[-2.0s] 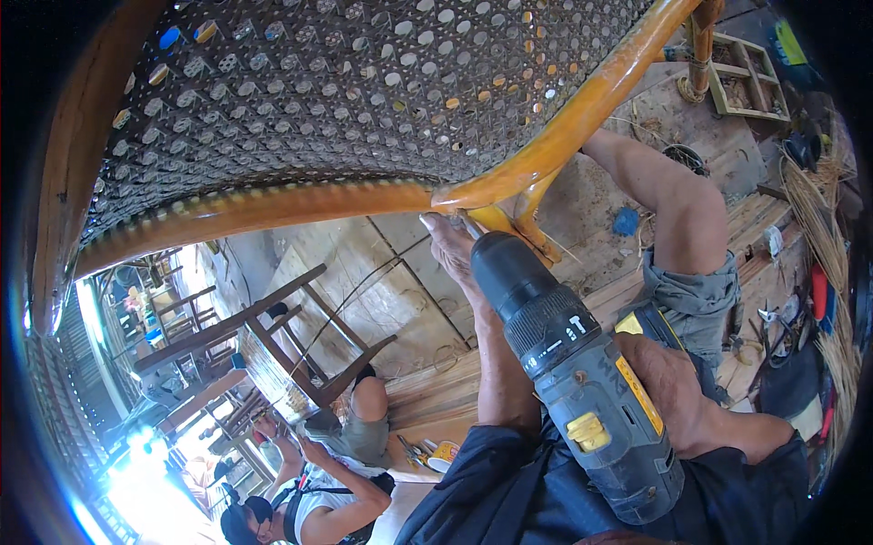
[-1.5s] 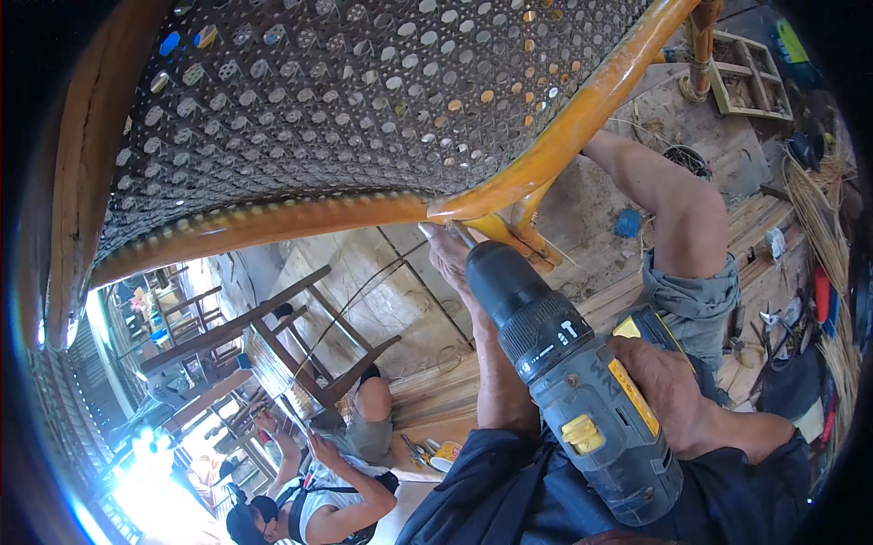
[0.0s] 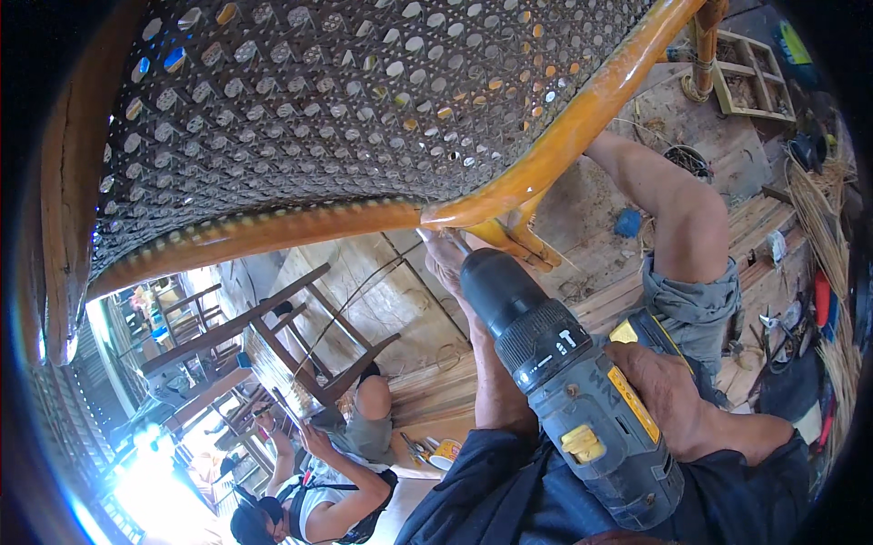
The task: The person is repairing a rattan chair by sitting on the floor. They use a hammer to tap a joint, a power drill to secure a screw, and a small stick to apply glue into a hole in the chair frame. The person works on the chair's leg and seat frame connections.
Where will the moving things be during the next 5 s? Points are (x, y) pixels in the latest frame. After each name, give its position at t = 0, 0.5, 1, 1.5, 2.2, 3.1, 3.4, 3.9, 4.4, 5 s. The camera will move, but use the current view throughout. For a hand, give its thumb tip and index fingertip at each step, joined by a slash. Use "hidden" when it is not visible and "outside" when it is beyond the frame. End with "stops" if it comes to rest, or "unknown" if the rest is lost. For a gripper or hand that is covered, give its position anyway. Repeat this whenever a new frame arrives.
orange rattan chair with cane mesh: (430, 129) (453, 109) (502, 54) (491, 49) (469, 64) (536, 69) (550, 65) (549, 65) (551, 75) (547, 75)
gray and yellow cordless drill: (581, 401) (606, 368) (648, 316) (663, 304) (656, 291) (773, 383) (791, 374) (805, 337) (762, 349) (757, 333)
left hand: (429, 224)/(462, 208) (426, 227)/(466, 204) (442, 219)/(466, 197) (445, 239)/(467, 214) (429, 252)/(456, 228) (446, 219)/(422, 203) (466, 219)/(426, 205) (468, 201)/(435, 182) (416, 183)/(432, 156) (431, 181)/(435, 155)
right hand: (599, 418)/(602, 356) (605, 397)/(605, 347) (625, 355)/(621, 321) (633, 351)/(631, 319) (635, 340)/(637, 314) (733, 391)/(739, 367) (756, 377)/(762, 358) (783, 342)/(796, 330) (751, 356)/(781, 346) (750, 354)/(776, 334)

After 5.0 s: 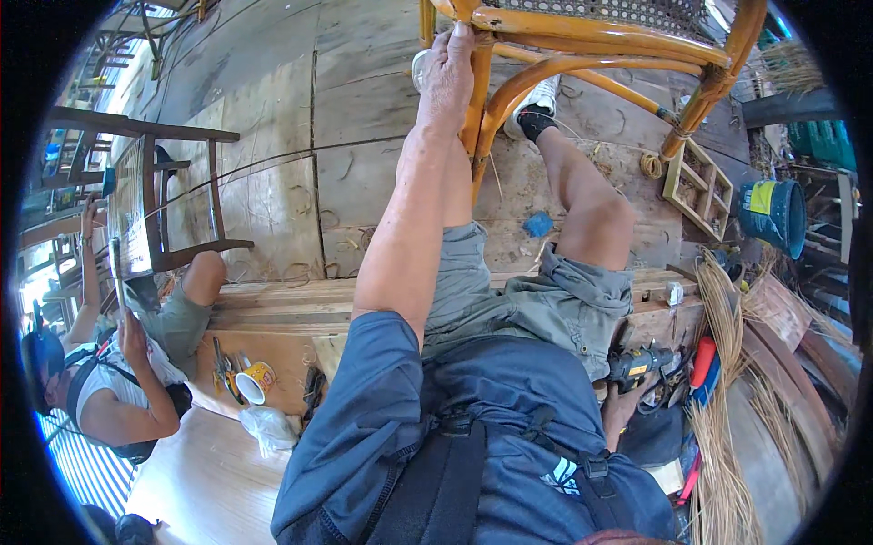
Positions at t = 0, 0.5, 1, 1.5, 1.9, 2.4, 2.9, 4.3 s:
orange rattan chair with cane mesh: (600, 34) (583, 25) outside outside outside outside outside outside
left hand: (470, 31)/(471, 32) (483, 36)/(475, 30) outside/(469, 1) outside/(470, 1) outside outside outside outside
right hand: (620, 386)/(653, 375) (681, 132)/(700, 108) outside outside outside outside outside outside

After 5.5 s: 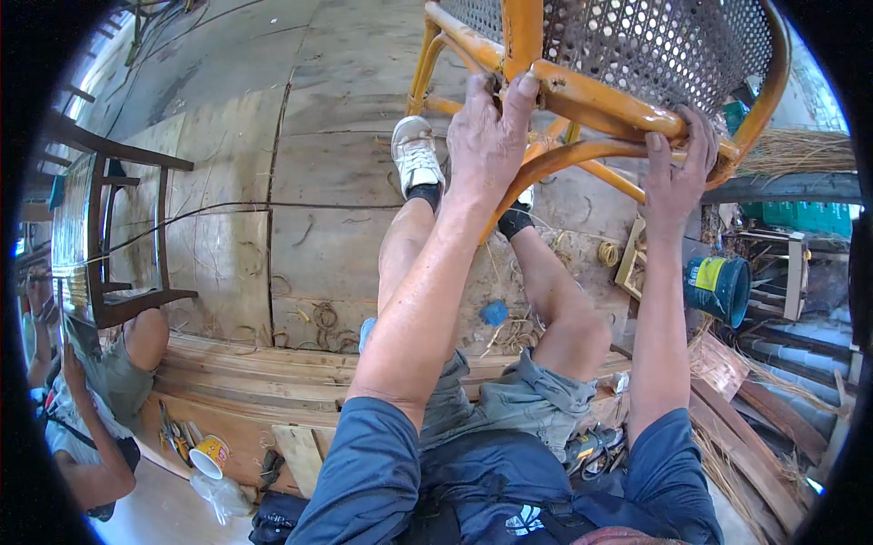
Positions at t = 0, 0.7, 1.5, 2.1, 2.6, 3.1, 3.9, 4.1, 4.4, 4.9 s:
orange rattan chair with cane mesh: (607, 82) (621, 65) (611, 73) (607, 64) (587, 48) (592, 36) (576, 33) (574, 33) (579, 39) (600, 59)
left hand: (528, 81)/(504, 94) (554, 113)/(508, 85) (550, 107)/(506, 95) (556, 112)/(508, 94) (565, 122)/(516, 95) (567, 126)/(525, 102) (546, 108)/(518, 99) (488, 60)/(493, 83) (496, 51)/(518, 85) (488, 52)/(510, 79)
right hand: (657, 129)/(693, 111) (658, 110)/(681, 90) (625, 117)/(652, 94) (627, 120)/(654, 101) (647, 133)/(671, 112) (652, 138)/(678, 119) (663, 144)/(685, 122) (662, 144)/(685, 123) (660, 148)/(683, 126) (639, 148)/(665, 125)

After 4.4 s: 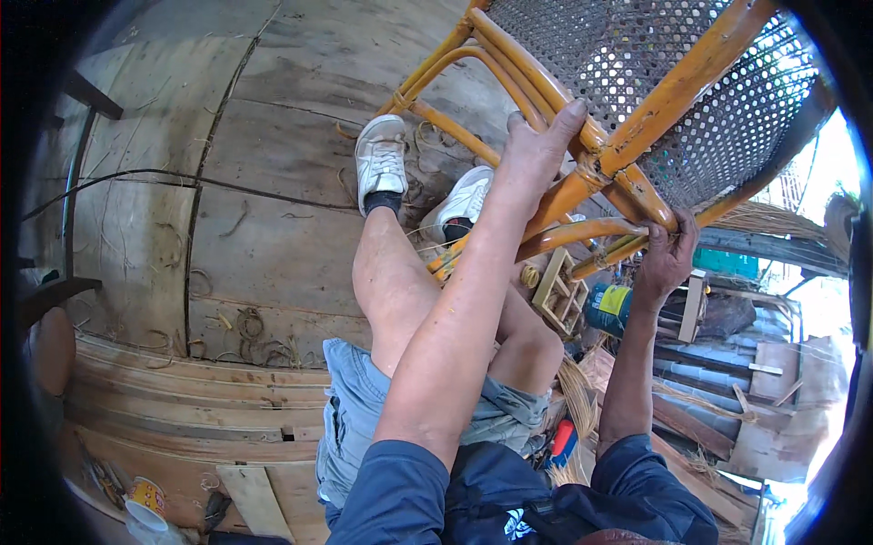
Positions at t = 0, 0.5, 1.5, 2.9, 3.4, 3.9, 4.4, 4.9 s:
orange rattan chair with cane mesh: (630, 120) (638, 143) (620, 155) (568, 136) (557, 166) (610, 206) (645, 184) (658, 182)
left hand: (573, 104)/(549, 128) (563, 100)/(547, 121) (526, 95)/(537, 117) (532, 257)/(520, 252) (559, 235)/(559, 233) (597, 227)/(590, 234) (630, 193)/(623, 206) (639, 186)/(631, 195)
right hand: (652, 221)/(674, 210) (637, 217)/(663, 207) (657, 239)/(672, 231) (463, 267)/(448, 264) (484, 273)/(466, 264) (529, 274)/(519, 267) (667, 266)/(670, 254) (652, 244)/(673, 236)

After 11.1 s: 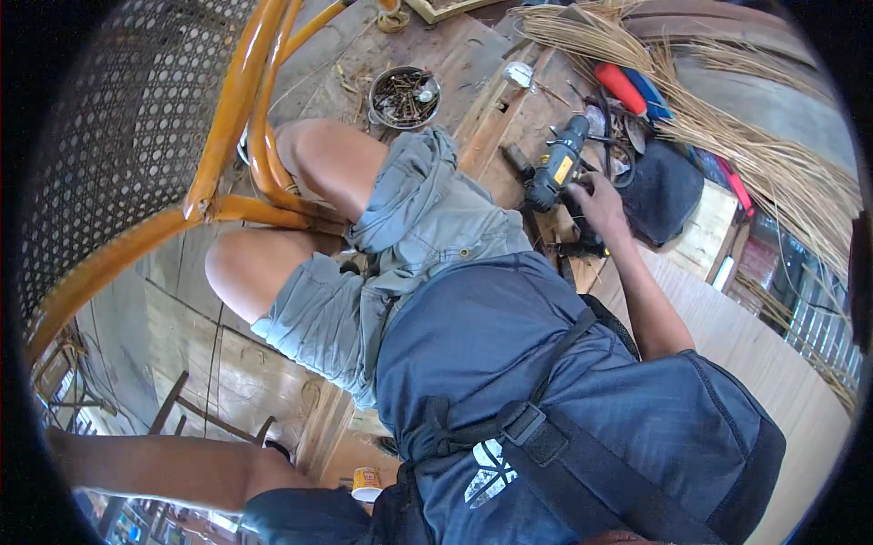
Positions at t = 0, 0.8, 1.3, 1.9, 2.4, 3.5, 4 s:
orange rattan chair with cane mesh: hidden (167, 135) (167, 135) (167, 135) (167, 135) (197, 122) (188, 129)
gray and yellow cordless drill: (559, 163) (595, 145) (592, 146) (591, 145) (606, 154) (581, 219) (581, 219)
metal shears with black handles: hidden (563, 135) (563, 135) (563, 135) (563, 135) (618, 69) (417, 209)
right hand: (573, 185)/(584, 173) (592, 186)/(611, 174) (572, 254)/(574, 247) (589, 187)/(610, 172) (610, 174)/(625, 165) (622, 75)/(623, 66) (469, 212)/(448, 199)

